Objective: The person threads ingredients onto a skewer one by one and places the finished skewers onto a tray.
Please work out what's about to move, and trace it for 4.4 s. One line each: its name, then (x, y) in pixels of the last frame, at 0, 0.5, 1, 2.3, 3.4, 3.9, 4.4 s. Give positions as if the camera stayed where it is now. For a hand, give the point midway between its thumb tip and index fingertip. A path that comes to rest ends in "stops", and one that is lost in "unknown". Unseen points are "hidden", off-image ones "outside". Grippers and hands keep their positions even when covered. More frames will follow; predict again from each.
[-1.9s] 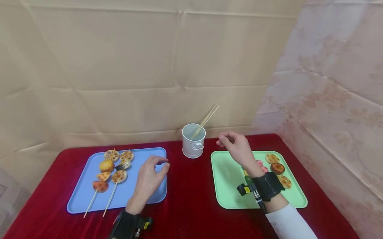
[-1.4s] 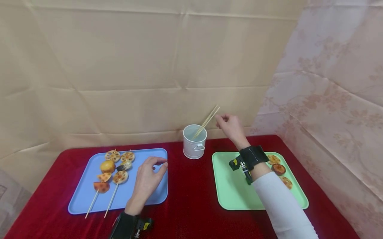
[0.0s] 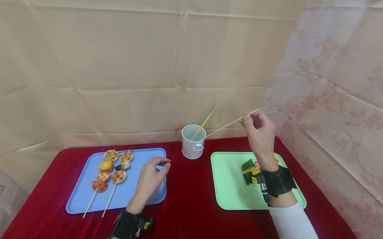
bamboo skewer: (232, 123) (211, 138) (178, 152) (168, 151) (171, 162) (170, 164) (171, 166)
green pepper piece: (248, 165) (248, 165) (248, 165) (248, 165) (248, 165) (247, 164) (242, 155)
left hand: (170, 162) (176, 160) (185, 157) (174, 160) (170, 166) (170, 167) (171, 169)
right hand: (245, 116) (234, 143) (206, 162) (234, 149) (250, 160) (250, 161) (248, 155)

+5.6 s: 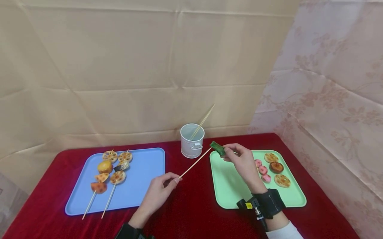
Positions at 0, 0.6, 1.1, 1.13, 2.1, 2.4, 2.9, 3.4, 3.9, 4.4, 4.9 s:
bamboo skewer: (181, 176) (182, 178) (182, 177) (182, 177) (185, 179) (188, 177) (192, 174) (192, 173) (191, 174) (188, 172) (187, 173)
green pepper piece: (218, 149) (215, 148) (210, 149) (210, 150) (209, 154) (207, 156) (202, 160) (197, 165) (193, 169) (191, 169) (189, 170)
left hand: (180, 179) (182, 181) (182, 181) (182, 181) (183, 183) (187, 181) (192, 177) (192, 175) (192, 177) (188, 175) (186, 177)
right hand: (225, 148) (222, 149) (218, 152) (218, 152) (215, 155) (213, 156) (208, 160) (203, 165) (199, 169) (220, 156) (245, 157)

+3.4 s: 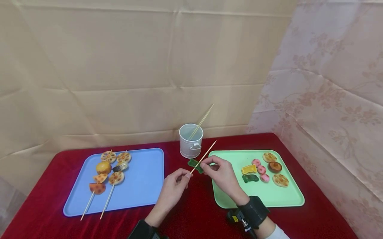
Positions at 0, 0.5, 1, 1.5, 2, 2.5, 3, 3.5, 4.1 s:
bamboo skewer: (191, 173) (190, 174) (187, 172) (186, 173) stops
green pepper piece: (196, 165) (192, 169) (190, 169) (188, 170) (186, 171) stops
yellow pepper piece: (249, 170) (249, 170) (249, 170) (249, 170) (249, 170) (248, 169) (246, 165) (231, 155) (218, 147)
left hand: (191, 175) (190, 177) (187, 175) (185, 177) (183, 178) stops
right hand: (202, 165) (198, 169) (219, 156) (244, 157) (251, 165) (251, 165) (251, 162) (237, 154) (225, 147)

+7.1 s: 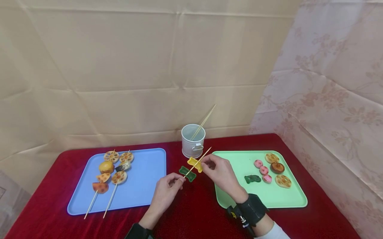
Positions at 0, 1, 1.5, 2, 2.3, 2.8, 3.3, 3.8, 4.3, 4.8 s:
bamboo skewer: (185, 177) (183, 175) (175, 173) (174, 173) (174, 173) (174, 174) (175, 175) (175, 176) stops
green pepper piece: (187, 174) (186, 173) (177, 170) (176, 170) (175, 171) (176, 172) (177, 172) (178, 172) (179, 173) (181, 175)
yellow pepper piece: (195, 165) (192, 165) (183, 163) (182, 164) (182, 164) (183, 164) (184, 165) (184, 166) stops
green pepper piece: (253, 179) (253, 179) (253, 179) (251, 178) (251, 178) (244, 171) (233, 161) (223, 158) (217, 149) (212, 147)
left hand: (184, 180) (183, 178) (175, 176) (173, 177) (173, 177) (173, 178) (174, 178) (175, 178) stops
right hand: (202, 165) (228, 156) (250, 166) (248, 180) (247, 181) (242, 172) (237, 158) (228, 153) (221, 147) (217, 146)

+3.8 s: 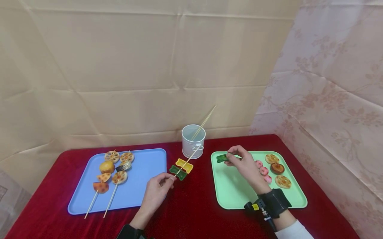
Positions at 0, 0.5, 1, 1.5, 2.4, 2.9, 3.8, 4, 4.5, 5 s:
bamboo skewer: (175, 176) (177, 177) (178, 177) (180, 178) (179, 178) (178, 178) (166, 174) (158, 175) (141, 177) (135, 179)
green pepper piece: (178, 173) (180, 173) (181, 175) (182, 175) (182, 175) (181, 174) (168, 171) (160, 170) (143, 172) (136, 173)
yellow pepper piece: (184, 166) (186, 167) (187, 167) (189, 169) (188, 168) (188, 168) (175, 163) (164, 162) (145, 164) (138, 166)
green pepper piece: (223, 158) (217, 150) (213, 148) (209, 148) (201, 153) (194, 159) (180, 155) (168, 153) (148, 155) (139, 159)
left hand: (175, 179) (176, 180) (177, 181) (179, 182) (179, 181) (178, 181) (166, 177) (158, 177) (141, 178) (135, 181)
right hand: (228, 154) (221, 147) (217, 146) (214, 148) (206, 153) (200, 159) (204, 156) (204, 156) (202, 158) (201, 159)

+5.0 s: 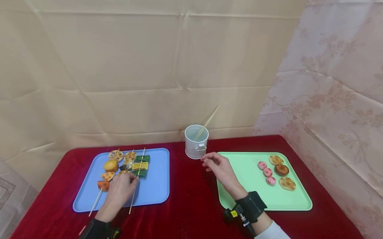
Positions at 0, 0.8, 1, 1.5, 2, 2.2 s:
left hand: (138, 180) (141, 180) (141, 181) (147, 172) (172, 163) (176, 164)
right hand: (204, 159) (202, 161) (202, 161) (209, 155) (219, 130) (219, 123)

